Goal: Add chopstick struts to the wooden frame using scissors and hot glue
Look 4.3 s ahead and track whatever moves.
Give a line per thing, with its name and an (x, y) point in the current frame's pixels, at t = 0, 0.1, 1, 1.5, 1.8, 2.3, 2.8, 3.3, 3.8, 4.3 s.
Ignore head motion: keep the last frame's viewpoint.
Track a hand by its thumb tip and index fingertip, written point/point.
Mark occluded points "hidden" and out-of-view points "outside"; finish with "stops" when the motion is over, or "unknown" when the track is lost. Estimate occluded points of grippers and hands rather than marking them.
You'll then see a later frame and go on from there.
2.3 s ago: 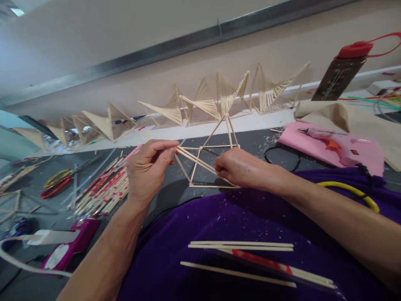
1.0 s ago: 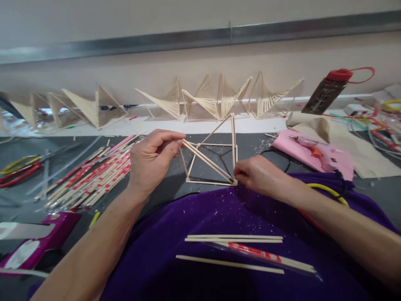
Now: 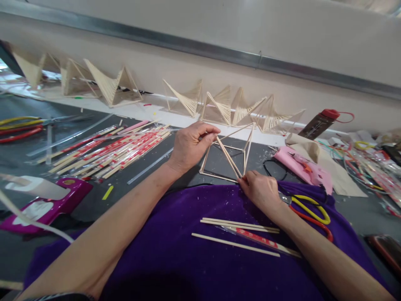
right hand: (241, 179)/(247, 182) (241, 179)/(247, 182) (239, 176)/(236, 176) (238, 174)/(241, 181) (238, 174)/(243, 182) (242, 173)/(240, 178) stops

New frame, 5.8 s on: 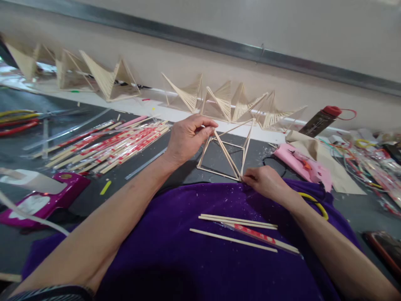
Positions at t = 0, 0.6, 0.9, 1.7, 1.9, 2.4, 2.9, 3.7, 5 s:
pink hot glue gun: (308, 164) (308, 164) (308, 164) (308, 164) (310, 164) (315, 163) (323, 155) (373, 131) (244, 132)
left hand: (212, 130)/(218, 128) (211, 130)/(217, 128) (214, 129)/(216, 125) (216, 127)/(216, 121) (216, 127)/(216, 119) (217, 126)/(217, 118) (215, 126)/(214, 119) (214, 127)/(214, 124) (208, 127)/(207, 122)
right hand: (245, 177)/(246, 183) (243, 178)/(244, 184) (243, 178)/(245, 184) (264, 164)/(263, 169) (303, 159)/(302, 168) (328, 170)/(326, 171) (319, 162)/(318, 165) (376, 147)/(341, 143) (260, 142)/(249, 145)

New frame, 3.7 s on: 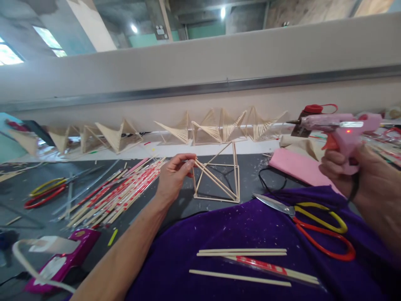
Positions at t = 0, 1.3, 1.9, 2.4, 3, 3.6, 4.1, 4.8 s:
pink hot glue gun: (341, 130) (226, 156) (234, 150) (224, 160) (224, 161) (222, 162) stops
wooden chopstick strut: (216, 179) (218, 179) (217, 178) (208, 171) stops
right hand: (351, 145)/(319, 146) (238, 165)/(232, 168) (239, 166)/(230, 165) (232, 171)/(223, 177) (231, 171)/(224, 178) (229, 174)/(228, 183) (228, 175)/(226, 179) (228, 178)/(226, 178)

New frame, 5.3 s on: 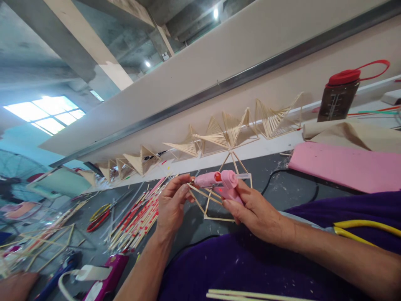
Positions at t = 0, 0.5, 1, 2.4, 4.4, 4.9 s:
pink hot glue gun: (221, 181) (226, 176) (223, 180) (253, 145) (343, 167) (343, 167)
wooden chopstick strut: (210, 193) (212, 194) (212, 195) (219, 197) (218, 202) (220, 201)
right hand: (225, 204)/(224, 197) (228, 196)/(225, 199) (227, 200)/(224, 201) (257, 167)/(247, 164) (353, 168)/(344, 153) (202, 183)/(202, 187)

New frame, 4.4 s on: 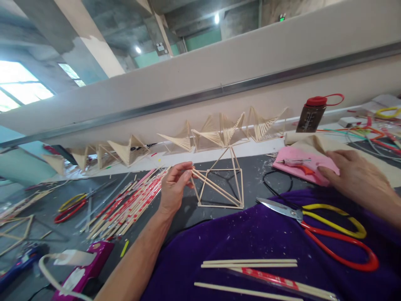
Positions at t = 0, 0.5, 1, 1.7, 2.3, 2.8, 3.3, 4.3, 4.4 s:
wooden chopstick strut: (216, 186) (217, 186) (211, 184) (203, 178) stops
right hand: (317, 166)/(311, 155) (203, 169)/(201, 174) (199, 173)/(196, 177) (197, 175)/(196, 183) stops

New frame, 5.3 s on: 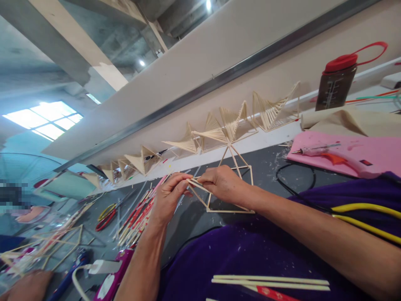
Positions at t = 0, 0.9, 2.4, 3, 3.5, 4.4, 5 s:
wooden chopstick strut: (204, 187) (217, 192) (222, 187) stops
left hand: (188, 183)/(193, 178) (190, 181)/(194, 177) (230, 207)/(230, 195) (238, 202)/(236, 195) (238, 201)/(240, 196) (244, 207)/(243, 197) (244, 205)/(244, 197)
right hand: (199, 186)/(196, 191) (226, 182)/(223, 186) (259, 207)/(259, 209) stops

